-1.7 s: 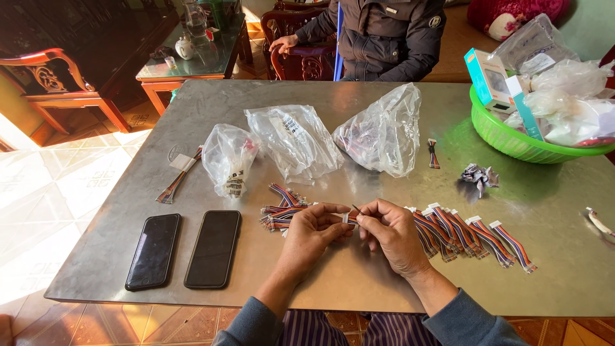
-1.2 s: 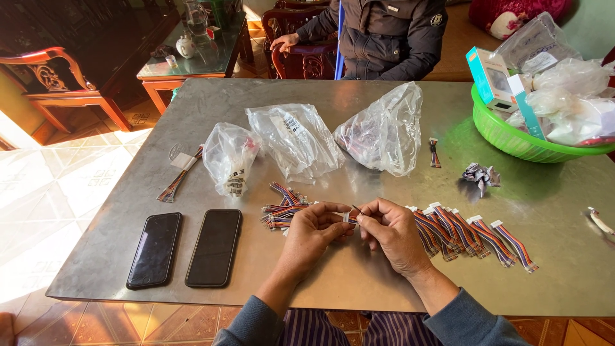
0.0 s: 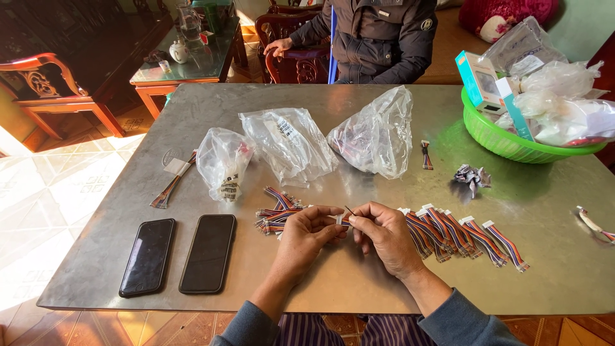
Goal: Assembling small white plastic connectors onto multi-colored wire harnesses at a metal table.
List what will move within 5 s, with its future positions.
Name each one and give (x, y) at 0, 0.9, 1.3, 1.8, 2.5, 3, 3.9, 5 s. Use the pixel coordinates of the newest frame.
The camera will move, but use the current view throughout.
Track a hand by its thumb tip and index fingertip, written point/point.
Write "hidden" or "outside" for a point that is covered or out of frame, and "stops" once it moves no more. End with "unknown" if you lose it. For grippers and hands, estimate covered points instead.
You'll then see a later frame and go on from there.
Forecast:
left hand: (342, 229)/(341, 210) (342, 228)/(342, 209) (340, 228)/(341, 211) (341, 223)/(343, 215) (340, 217)/(343, 220) (342, 225)/(348, 219) stops

